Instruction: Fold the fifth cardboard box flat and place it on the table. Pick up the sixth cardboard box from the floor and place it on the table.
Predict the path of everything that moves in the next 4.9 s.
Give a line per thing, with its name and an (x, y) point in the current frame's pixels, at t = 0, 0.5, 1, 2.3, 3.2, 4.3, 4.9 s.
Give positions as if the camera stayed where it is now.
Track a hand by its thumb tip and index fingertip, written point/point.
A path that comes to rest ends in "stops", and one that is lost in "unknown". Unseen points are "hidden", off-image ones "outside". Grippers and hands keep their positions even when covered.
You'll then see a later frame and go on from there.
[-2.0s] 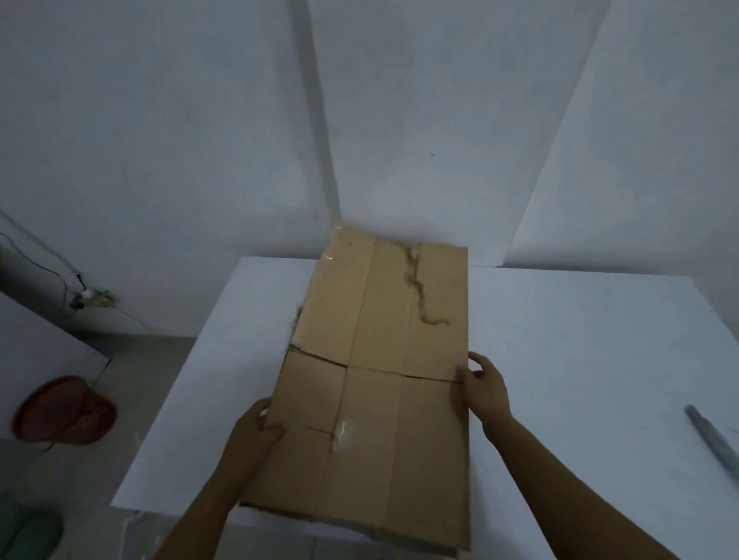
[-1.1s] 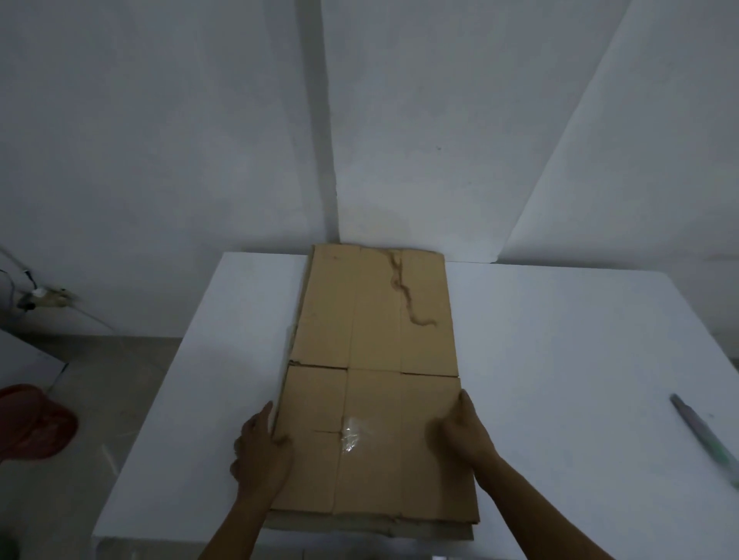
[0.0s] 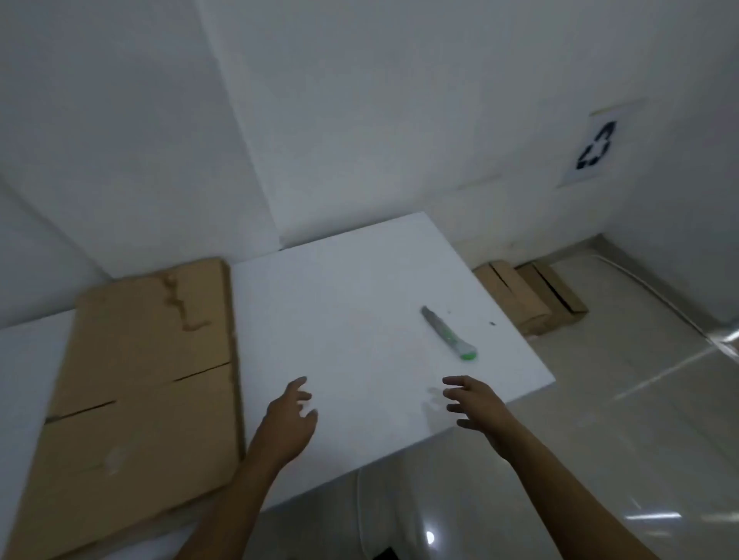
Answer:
taped cardboard box marked PICO: (514, 291) (514, 291) (514, 291) (504, 288) (582, 214) (508, 310) (381, 354)
left hand: (313, 416)/(305, 384) (532, 347)/(531, 337) (564, 270)/(557, 261) (514, 310)/(503, 313) (575, 209)/(552, 227) (527, 357)/(506, 362) (397, 376)/(369, 359)
right hand: (447, 394)/(441, 385) (622, 369)/(612, 362) (644, 277)/(636, 275) (531, 291)/(532, 303) (636, 215)/(598, 246) (602, 295)/(557, 304) (419, 358)/(428, 315)

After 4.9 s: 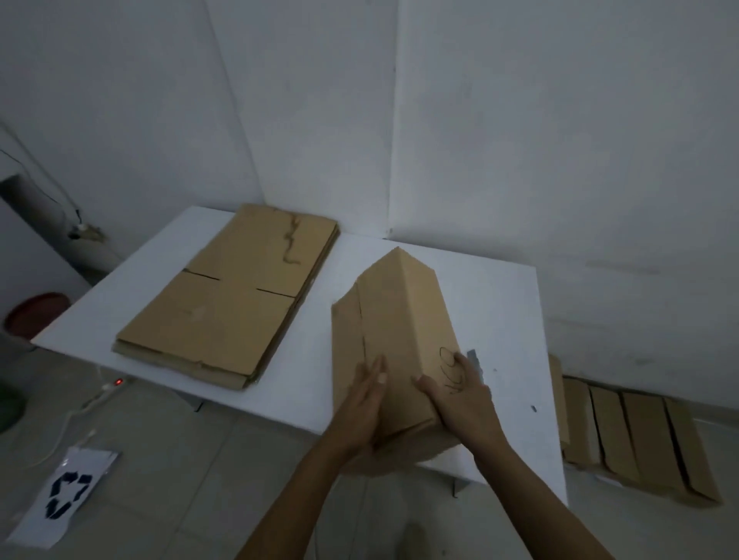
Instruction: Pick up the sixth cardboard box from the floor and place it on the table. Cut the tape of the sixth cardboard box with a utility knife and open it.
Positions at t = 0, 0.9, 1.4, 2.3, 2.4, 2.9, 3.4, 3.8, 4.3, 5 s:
taped cardboard box marked PICO: (393, 352) (385, 282) (358, 281) (394, 327) (401, 334) (396, 338) (395, 337) (397, 334) (397, 336) (401, 340)
green and clear utility knife: (475, 363) (481, 363) (408, 270) (437, 328) (440, 325) (384, 298) (367, 296) (364, 291) (367, 299) (397, 324)
left hand: (386, 371)/(379, 349) (397, 292)/(380, 293) (354, 306)/(356, 302) (352, 304)/(335, 259) (356, 304)/(347, 275) (350, 306)/(339, 286) (352, 307)/(340, 288) (352, 306)/(341, 289) (352, 308)/(341, 289) (351, 310)/(359, 282)
right hand: (414, 370)/(455, 347) (473, 366)/(477, 374) (385, 271)/(399, 287) (423, 333)/(428, 337) (427, 324)/(429, 334) (379, 295)/(388, 301) (361, 288)/(371, 292) (365, 284)/(372, 291) (366, 295)/(376, 303) (400, 313)/(405, 320)

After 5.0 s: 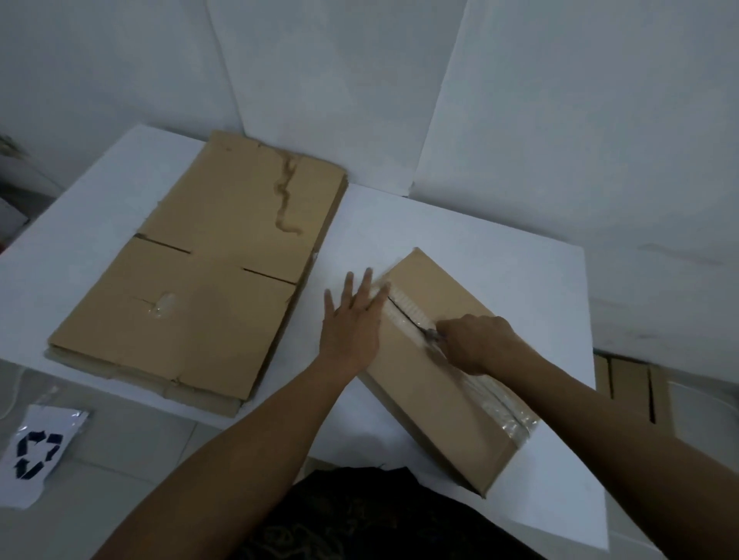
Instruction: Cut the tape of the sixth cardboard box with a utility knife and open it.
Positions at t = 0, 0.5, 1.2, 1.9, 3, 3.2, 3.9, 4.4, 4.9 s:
taped cardboard box marked PICO: (445, 369) (439, 362) (445, 361) (445, 359) (447, 358) (446, 358) (432, 355) (420, 360) (440, 351)
green and clear utility knife: (433, 336) (470, 369) (543, 436) (593, 503) (559, 445) (538, 467) (518, 504) (564, 411) (560, 447)
left hand: (374, 314)/(385, 277) (429, 331)/(400, 287) (449, 335)/(399, 290) (494, 346)/(488, 298) (548, 392)/(544, 333) (554, 393)/(546, 331) (460, 336)/(463, 282) (432, 296)/(363, 298) (384, 315)/(368, 346)
right hand: (443, 331)/(445, 334) (480, 365)/(483, 367) (556, 436)/(548, 421) (584, 475)/(574, 491) (544, 434)/(548, 460) (522, 459)/(526, 485) (509, 469)/(500, 466) (577, 393)/(567, 380) (545, 428)/(549, 440)

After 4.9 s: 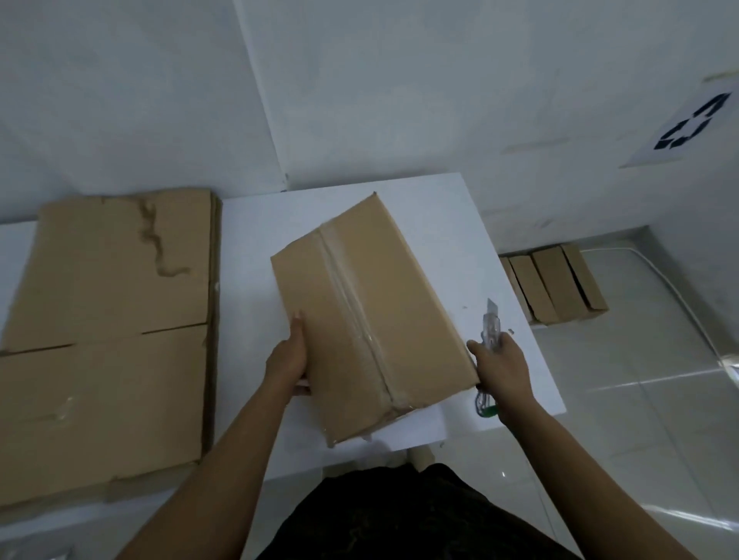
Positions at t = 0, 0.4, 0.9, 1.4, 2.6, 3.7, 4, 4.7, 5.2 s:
taped cardboard box marked PICO: (364, 320) (357, 298) (350, 305) (353, 302) (344, 300) (338, 308) stops
green and clear utility knife: (490, 352) (484, 338) (477, 335) (452, 404) (425, 442) (464, 358) stops
left hand: (299, 312)/(303, 346) (329, 323)/(267, 302) (374, 348)/(341, 312) (453, 323)/(419, 264) (449, 322)/(421, 262) (394, 381)/(382, 346) (389, 380)/(381, 347) (391, 377)/(382, 351) (387, 368)/(375, 356)
right hand: (474, 343)/(480, 351) (474, 318)/(477, 315) (465, 314)/(468, 309) (440, 376)/(439, 387) (411, 405)/(404, 416) (414, 362)/(379, 313) (413, 354)/(375, 317) (415, 351)/(395, 334) (391, 363)/(378, 313)

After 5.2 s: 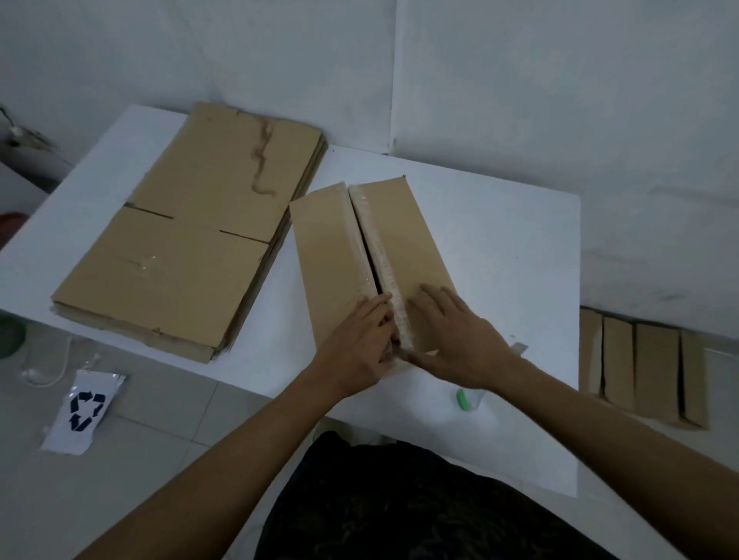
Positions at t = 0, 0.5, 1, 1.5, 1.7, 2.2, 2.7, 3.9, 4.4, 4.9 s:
taped cardboard box marked PICO: (374, 274) (372, 269) (382, 266) (368, 276) (381, 268) (393, 242) (390, 248) (360, 258) (362, 260) (381, 236)
left hand: (398, 352)/(393, 337) (394, 357)/(394, 313) (371, 356)/(378, 322) (245, 360)/(240, 357) (265, 322)/(262, 284) (377, 278)/(377, 279) (433, 350)/(454, 347) (322, 221)/(322, 167) (404, 288)/(397, 245) (450, 320)/(459, 303)
right hand: (401, 348)/(413, 297) (394, 326)/(422, 266) (503, 292)/(499, 281) (501, 307)/(505, 316) (517, 313)/(515, 319) (489, 305)/(471, 304) (547, 293)/(565, 273) (398, 341)/(458, 308) (455, 362)/(476, 358) (456, 331)/(478, 329)

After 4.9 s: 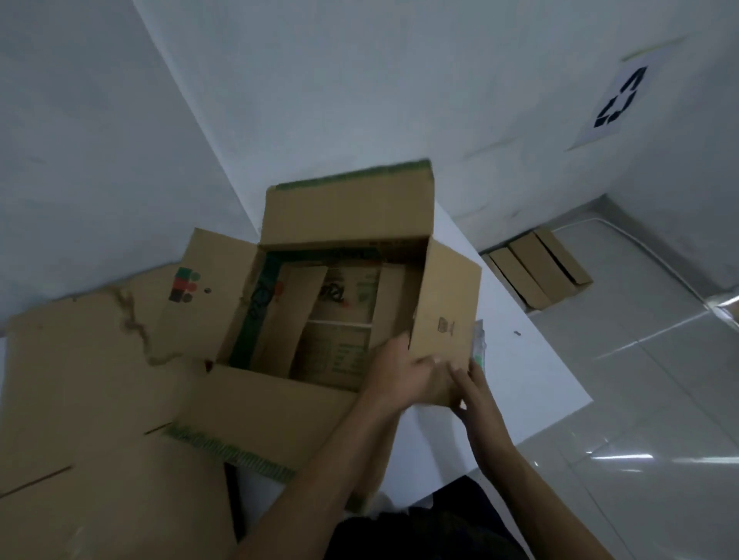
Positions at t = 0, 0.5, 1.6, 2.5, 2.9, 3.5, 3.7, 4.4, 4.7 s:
taped cardboard box marked PICO: (329, 326) (298, 247) (297, 245) (317, 250) (396, 288) (344, 279) (322, 271) (295, 283) (265, 279)
left hand: (437, 353)/(430, 334) (313, 270)/(306, 257) (275, 299)/(259, 243) (224, 325)/(181, 295) (239, 330)/(249, 330) (199, 336)/(209, 326) (194, 312)/(194, 301) (143, 279)/(144, 258) (103, 287)/(100, 269)
right hand: (448, 359)/(455, 342) (382, 276)/(372, 231) (391, 210)/(389, 201) (399, 229)/(396, 231) (400, 151)/(405, 165) (402, 153)/(376, 169) (412, 193)/(370, 209) (346, 262)/(348, 277) (384, 319)/(379, 302)

